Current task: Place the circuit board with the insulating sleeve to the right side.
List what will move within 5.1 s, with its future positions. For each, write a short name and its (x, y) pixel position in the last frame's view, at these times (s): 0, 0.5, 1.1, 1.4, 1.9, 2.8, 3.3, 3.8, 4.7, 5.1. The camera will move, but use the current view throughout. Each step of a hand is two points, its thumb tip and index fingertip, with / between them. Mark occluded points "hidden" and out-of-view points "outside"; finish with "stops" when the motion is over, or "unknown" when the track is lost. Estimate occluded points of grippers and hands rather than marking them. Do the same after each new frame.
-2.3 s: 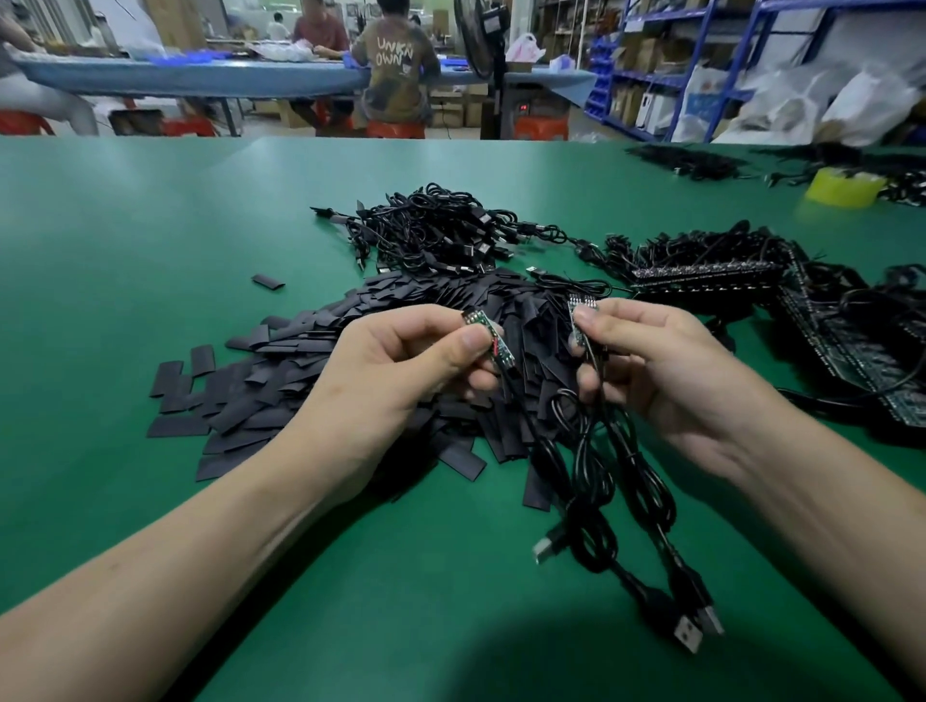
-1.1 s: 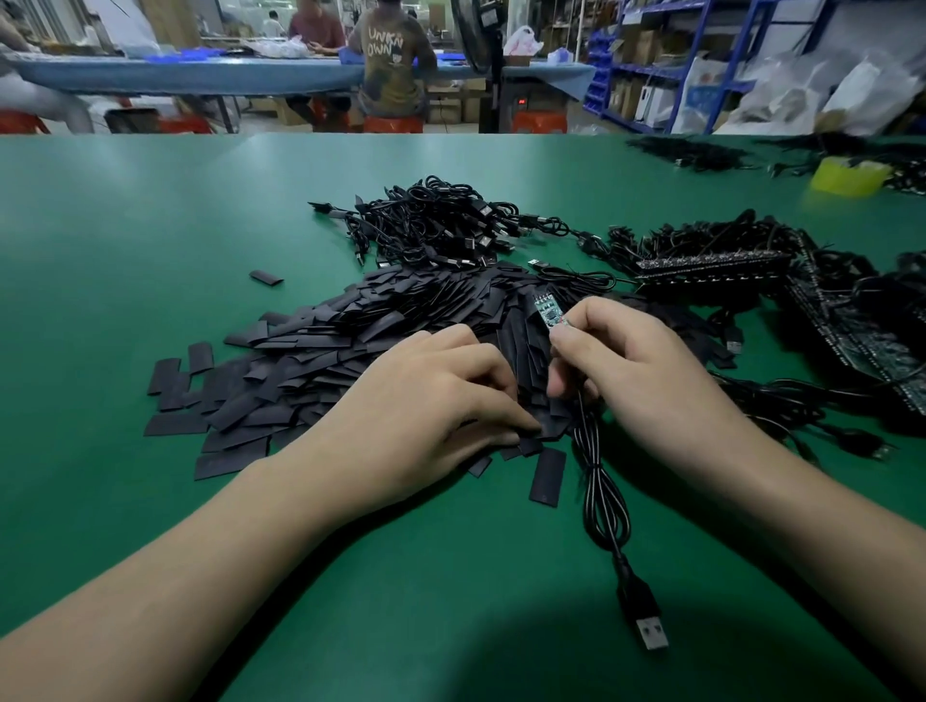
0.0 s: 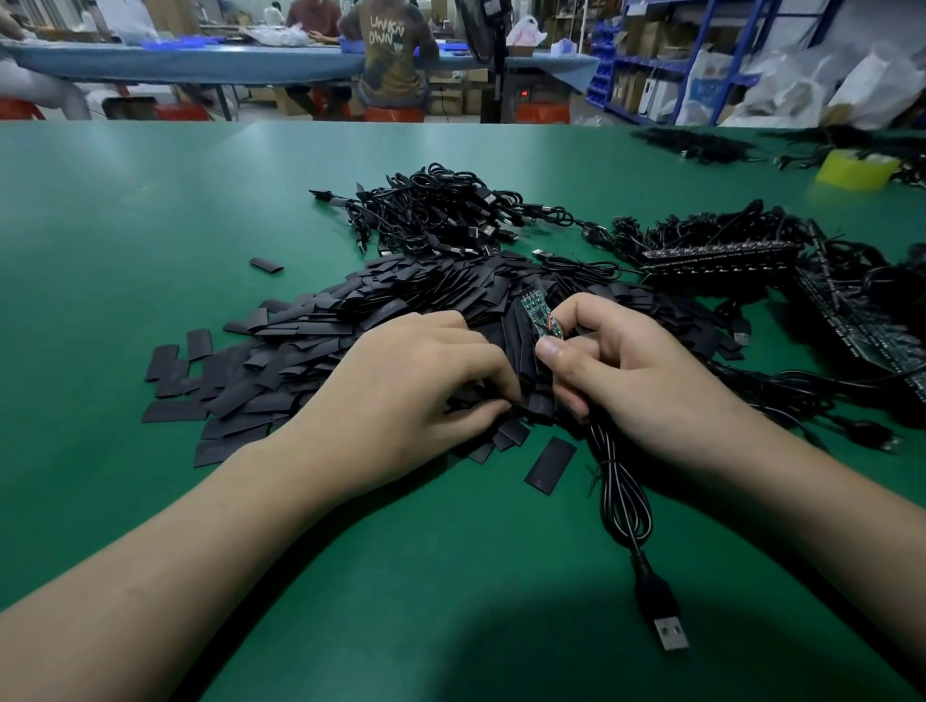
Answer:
black USB cable with circuit board: (619, 485) (639, 487) (652, 468) (650, 479) (672, 496) (675, 503) (662, 491) (650, 465) (640, 456) (635, 459)
flat black insulating sleeve: (489, 398) (520, 366) (480, 331) (484, 337) (488, 354) (493, 378) (504, 372) (494, 350) (505, 343) (512, 346)
left hand: (506, 406)/(510, 400) (522, 377)/(519, 346) (488, 338)/(484, 315) (491, 345)/(486, 318) (496, 364)/(494, 335) (501, 384)/(504, 356) (512, 376)/(515, 350) (506, 357)/(509, 331) (513, 353)/(518, 324) (519, 356)/(524, 322)
right hand: (539, 340)/(546, 361) (537, 339)/(544, 372) (561, 324)/(534, 347) (543, 343)/(555, 374) (535, 369)/(551, 398) (541, 382)/(552, 410) (544, 366)/(547, 369) (541, 360)/(544, 353) (553, 350)/(533, 360) (545, 355)/(526, 356)

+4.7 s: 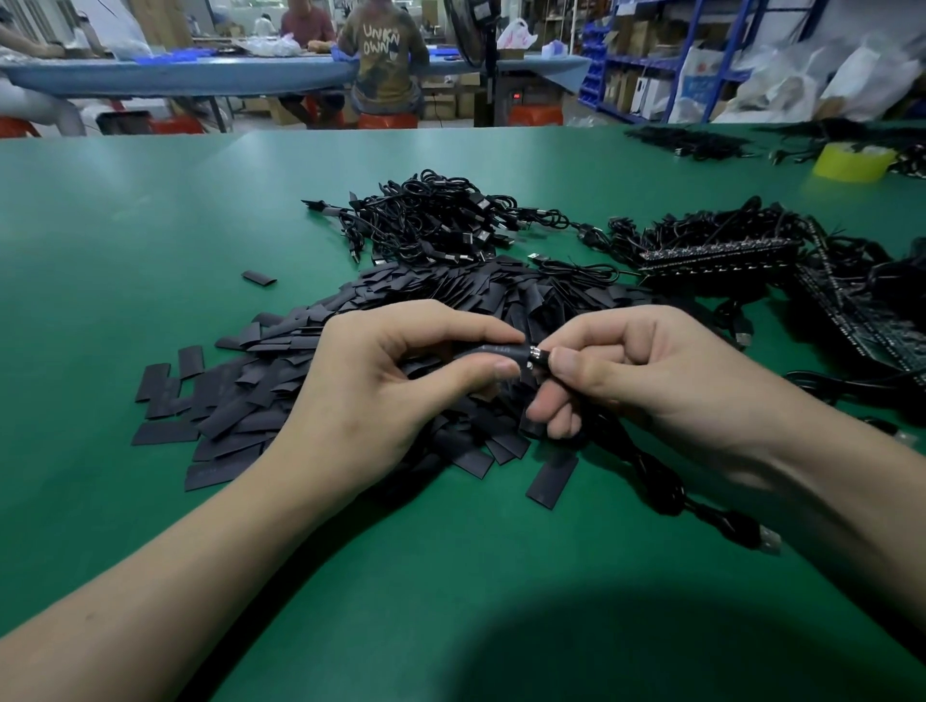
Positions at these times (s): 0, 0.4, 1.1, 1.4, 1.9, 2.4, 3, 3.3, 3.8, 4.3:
black USB cable with circuit board: (644, 470) (639, 473) (627, 467) (637, 483) (647, 495) (650, 496) (654, 501) (572, 444) (564, 336) (427, 177)
flat black insulating sleeve: (501, 355) (508, 358) (509, 324) (538, 346) (545, 353) (540, 351) (538, 354) (466, 306) (429, 199) (383, 159)
left hand: (509, 364)/(513, 334) (516, 367)/(520, 332) (513, 356)/(492, 286) (528, 381)/(523, 303) (537, 390)/(537, 305) (535, 382)/(516, 317) (556, 390)/(528, 316) (491, 323)/(461, 284) (419, 267)/(392, 245) (475, 340)/(465, 320)
right hand: (550, 361)/(530, 372) (542, 366)/(523, 368) (539, 352)/(519, 359) (539, 333)/(503, 371) (552, 340)/(514, 369) (548, 336)/(507, 368) (544, 338)/(505, 370) (534, 367)/(505, 367) (545, 327)/(556, 344) (406, 149)/(414, 150)

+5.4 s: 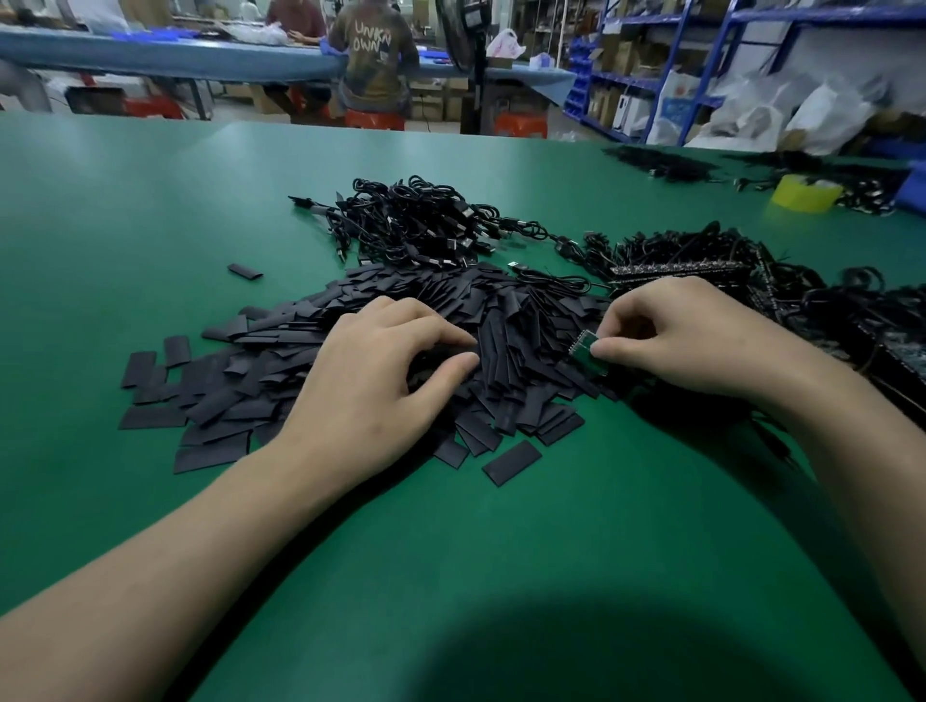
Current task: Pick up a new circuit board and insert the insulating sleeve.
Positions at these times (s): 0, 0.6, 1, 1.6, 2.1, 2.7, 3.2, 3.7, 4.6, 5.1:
black USB cable with circuit board: (694, 405) (518, 424) (547, 444) (552, 490) (552, 494) (568, 488) (499, 473) (496, 487) (614, 471) (609, 445)
black USB cable with circuit board: (709, 402) (536, 437) (563, 449) (564, 501) (562, 505) (581, 487) (732, 398) hidden hidden hidden
flat black insulating sleeve: hidden hidden hidden hidden hidden hidden hidden hidden (465, 378) (461, 342)
left hand: (471, 351)/(470, 344) (483, 331)/(483, 366) (467, 331)/(456, 366) (487, 363)/(488, 368) (488, 365)/(490, 372) (484, 340)/(494, 353) (457, 306)/(467, 321) (482, 339)/(480, 334) (471, 365)/(474, 373) (466, 346)/(460, 321)
right hand: (585, 347)/(601, 360) (492, 344)/(477, 347) (529, 297)/(514, 310) (499, 346)/(499, 369) (500, 343)/(512, 372) (550, 332)/(554, 354) (635, 278)/(657, 305) (477, 357)/(466, 381) (488, 371)/(501, 394) (546, 294)/(517, 366)

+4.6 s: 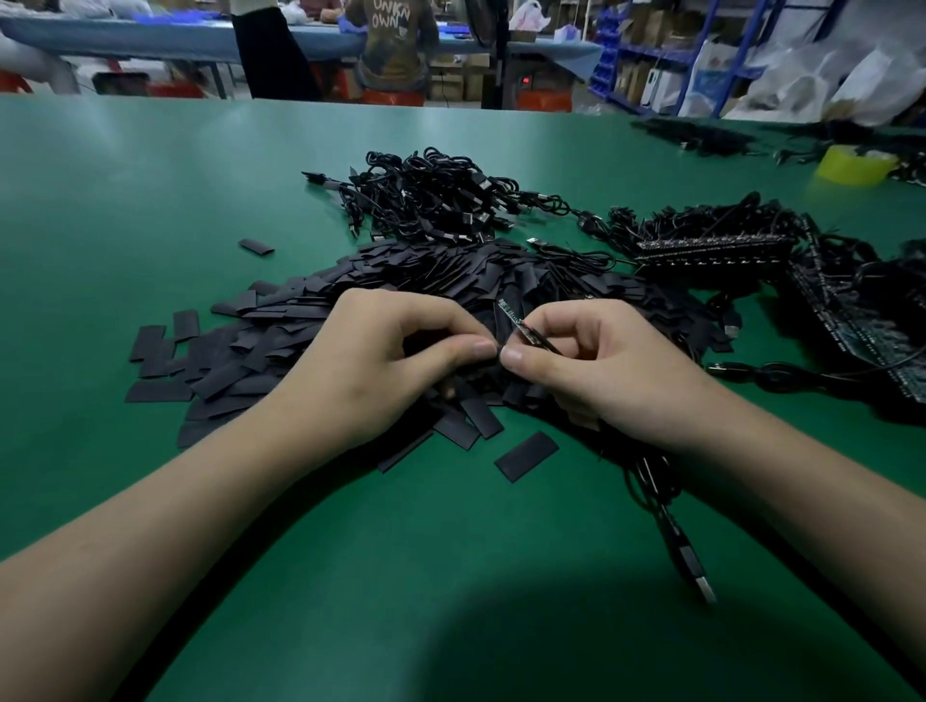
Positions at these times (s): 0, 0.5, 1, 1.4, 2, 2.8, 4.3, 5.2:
black USB cable with circuit board: (637, 456) (632, 428) (664, 459) (685, 463) (678, 468) (649, 437) (593, 435) (582, 450)
flat black insulating sleeve: (477, 355) (473, 315) (475, 322) (484, 355) (495, 369) (474, 330) (494, 298) (502, 310)
left hand: (484, 341)/(486, 350) (478, 319)/(472, 293) (484, 326)/(482, 308) (486, 367)/(487, 334) (507, 376)/(510, 344) (492, 337)/(492, 311) (493, 321)/(477, 270) (518, 348)/(502, 290)
right hand: (501, 348)/(515, 372) (566, 264)/(533, 342) (524, 337)/(565, 398) (530, 357)/(578, 410) (515, 360)/(543, 426) (527, 339)/(528, 334) (522, 336)/(514, 333) (525, 332)/(516, 339)

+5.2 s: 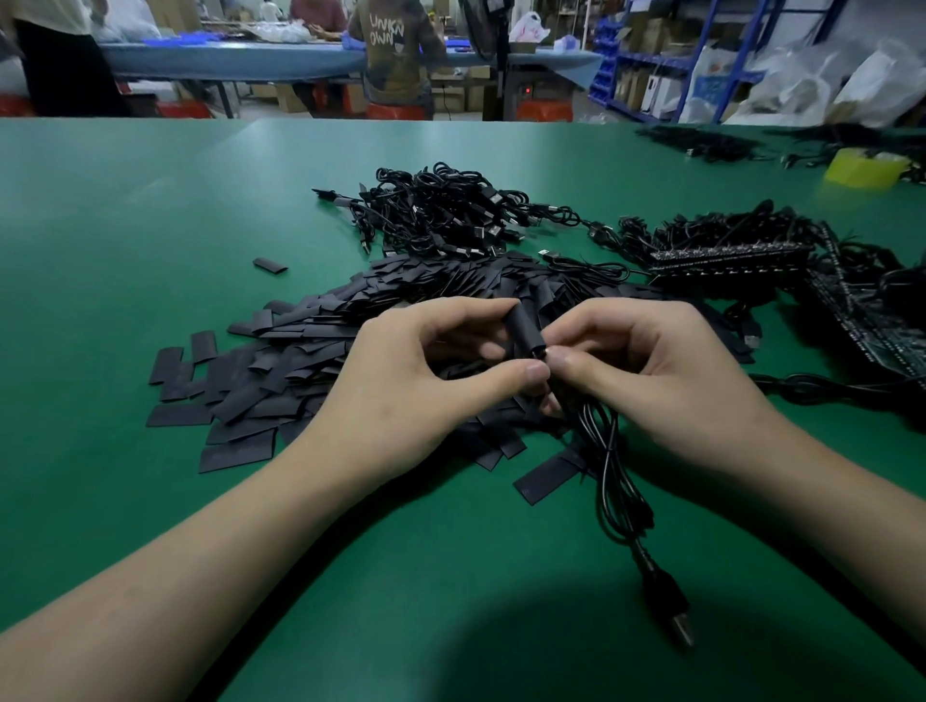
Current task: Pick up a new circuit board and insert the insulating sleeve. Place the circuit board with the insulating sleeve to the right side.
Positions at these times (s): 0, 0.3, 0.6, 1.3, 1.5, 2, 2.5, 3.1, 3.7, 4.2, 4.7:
black USB cable with circuit board: (611, 470) (612, 486) (609, 490) (584, 498) (585, 497) (576, 498) (574, 497) (562, 494) (587, 458) (577, 381) (512, 132)
flat black insulating sleeve: (524, 329) (528, 333) (528, 335) (533, 336) (533, 336) (531, 340) (532, 336) (525, 329) (494, 310) (446, 284) (431, 93)
left hand: (542, 368)/(521, 307) (540, 372)/(532, 312) (545, 375)/(531, 327) (544, 366)/(543, 321) (542, 366)/(544, 322) (539, 374)/(539, 333) (546, 377)/(534, 320) (540, 365)/(530, 308) (517, 335)/(489, 296) (461, 286)/(427, 274) (508, 346)/(523, 355)
right hand: (547, 350)/(538, 358) (548, 359)/(542, 359) (549, 356)/(541, 364) (546, 372)/(547, 372) (546, 368)/(543, 366) (548, 365)/(543, 366) (558, 354)/(546, 356) (565, 343)/(544, 356) (540, 379)/(543, 410) (555, 374)/(538, 374) (484, 108)/(506, 119)

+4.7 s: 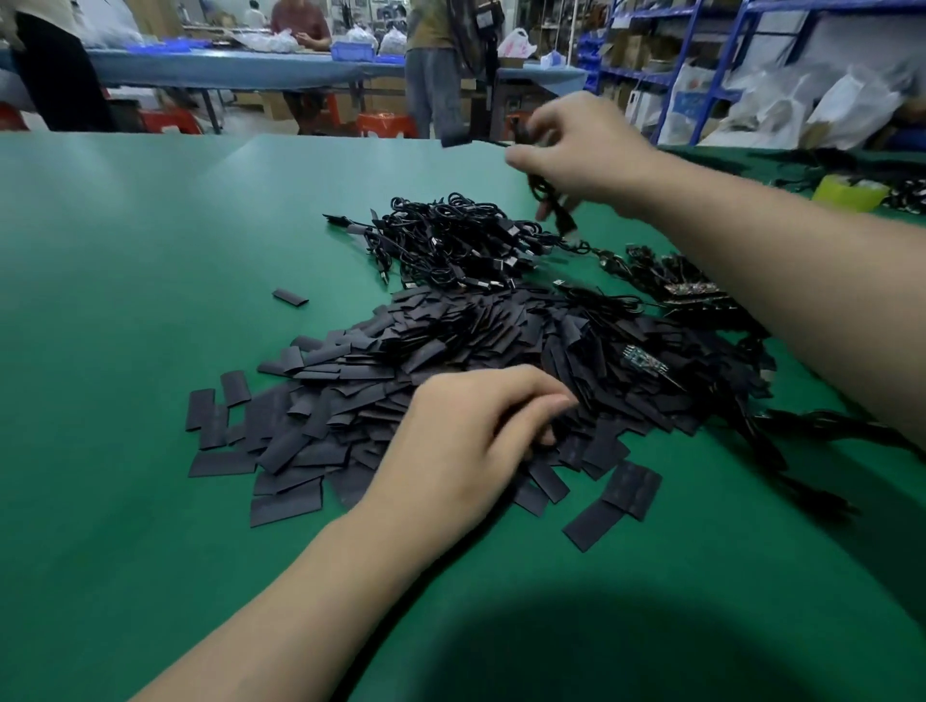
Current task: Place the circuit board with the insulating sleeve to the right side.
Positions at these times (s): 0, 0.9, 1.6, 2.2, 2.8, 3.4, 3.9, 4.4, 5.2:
black USB cable with circuit board: (723, 412) (764, 457) (741, 456) (742, 477) (747, 494) (764, 508) (762, 514) (766, 515) (755, 511)
flat black insulating sleeve: hidden hidden hidden (560, 395) (535, 374) (537, 405) (554, 422) (555, 395) (553, 401)
left hand: (555, 395)/(569, 403) (498, 378)/(497, 358) (494, 364)/(494, 364) (564, 403)/(553, 369) (537, 385)/(529, 360) (542, 419)/(544, 384) (564, 429)/(558, 396) (561, 401)/(562, 376) (567, 409)/(566, 379)
right hand: (513, 152)/(531, 160) (636, 367)/(653, 373) (607, 351)/(602, 372) (586, 380)/(575, 403) (598, 378)/(595, 389) (593, 402)/(596, 416) (590, 407)/(591, 423) (594, 396)/(603, 392) (589, 408)/(603, 403)

